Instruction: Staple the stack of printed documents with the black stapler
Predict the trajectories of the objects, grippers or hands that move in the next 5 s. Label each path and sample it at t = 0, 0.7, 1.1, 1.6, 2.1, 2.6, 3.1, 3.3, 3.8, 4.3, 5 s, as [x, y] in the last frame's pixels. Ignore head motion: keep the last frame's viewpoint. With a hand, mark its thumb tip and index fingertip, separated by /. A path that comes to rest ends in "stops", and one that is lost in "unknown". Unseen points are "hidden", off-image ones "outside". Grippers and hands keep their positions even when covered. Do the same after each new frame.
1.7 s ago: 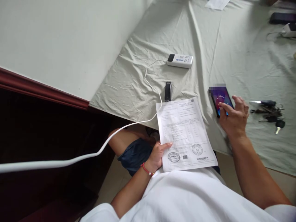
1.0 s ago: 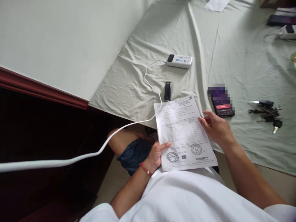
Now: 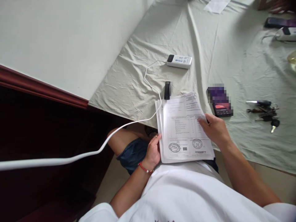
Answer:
stack of printed documents: [185, 129] [193, 130] [186, 132] [193, 135] [191, 135] [187, 136] [196, 125] [211, 90] [215, 100] [217, 110] [193, 129]
left hand: [163, 134]/[165, 134] [164, 136]/[164, 135] [165, 136]/[167, 134] [170, 140]/[172, 140] [167, 135]/[172, 135] [175, 143]/[177, 138] [175, 142]/[177, 137] [174, 124]/[175, 119] [176, 120]/[173, 109] [179, 125]/[178, 117] [178, 132]/[182, 129]
right hand: [200, 120]/[199, 122] [210, 118]/[209, 119] [199, 121]/[199, 124] unknown

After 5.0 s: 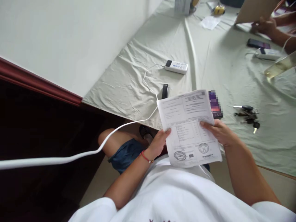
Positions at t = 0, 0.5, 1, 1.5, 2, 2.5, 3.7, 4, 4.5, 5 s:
stack of printed documents: [188, 128] [187, 131] [186, 128] [182, 130] [182, 132] [182, 131] [187, 137] [187, 136] [181, 123] [183, 119]
black stapler: [165, 92] [165, 92] [165, 92] [165, 92] [164, 96] [163, 98] [165, 92] stops
left hand: [175, 131]/[178, 128] [168, 124]/[164, 131] [167, 120]/[166, 125] [167, 120]/[165, 126] [166, 121]/[165, 127] [166, 120]/[165, 125] [170, 127]/[169, 133] [169, 126]/[168, 133] [150, 137]/[152, 137] [142, 137]/[140, 136]
right hand: [201, 123]/[197, 126] [196, 116]/[192, 117] [196, 115]/[192, 116] [180, 90]/[180, 85] [155, 83]/[160, 83] [157, 86]/[157, 85] [177, 96]/[177, 101] [179, 99]/[183, 108] [167, 90]/[170, 97] [182, 84]/[178, 88]

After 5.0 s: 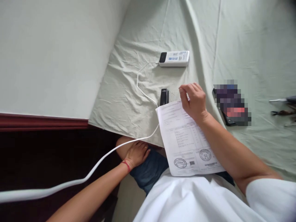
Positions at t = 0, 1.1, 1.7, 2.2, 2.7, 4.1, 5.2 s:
stack of printed documents: [190, 138] [192, 133] [193, 133] [191, 131] [190, 132] [198, 130] [199, 129]
right hand: [180, 90]/[177, 93] [176, 98]/[174, 103] [174, 101]/[172, 105] [173, 99]/[172, 105] [174, 100]/[172, 105] [182, 96]/[187, 111] [185, 91]/[191, 108]

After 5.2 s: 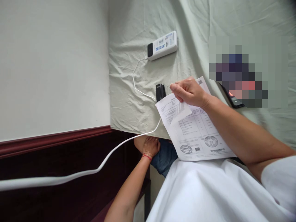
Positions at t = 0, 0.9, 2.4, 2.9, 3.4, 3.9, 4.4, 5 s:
right hand: [168, 85]/[183, 99] [168, 84]/[171, 96] [166, 88]/[169, 98] [165, 89]/[170, 100] [165, 89]/[171, 99] [166, 91]/[172, 101] [168, 84]/[171, 100] [166, 86]/[172, 100]

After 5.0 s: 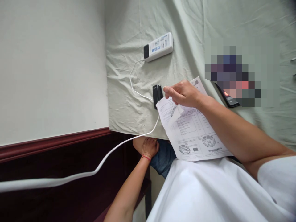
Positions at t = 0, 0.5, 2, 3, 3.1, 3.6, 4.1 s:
right hand: [161, 88]/[169, 101] [161, 91]/[174, 101] [160, 92]/[177, 99] [161, 92]/[171, 103] [161, 92]/[170, 103] [162, 90]/[166, 101] [161, 90]/[168, 102]

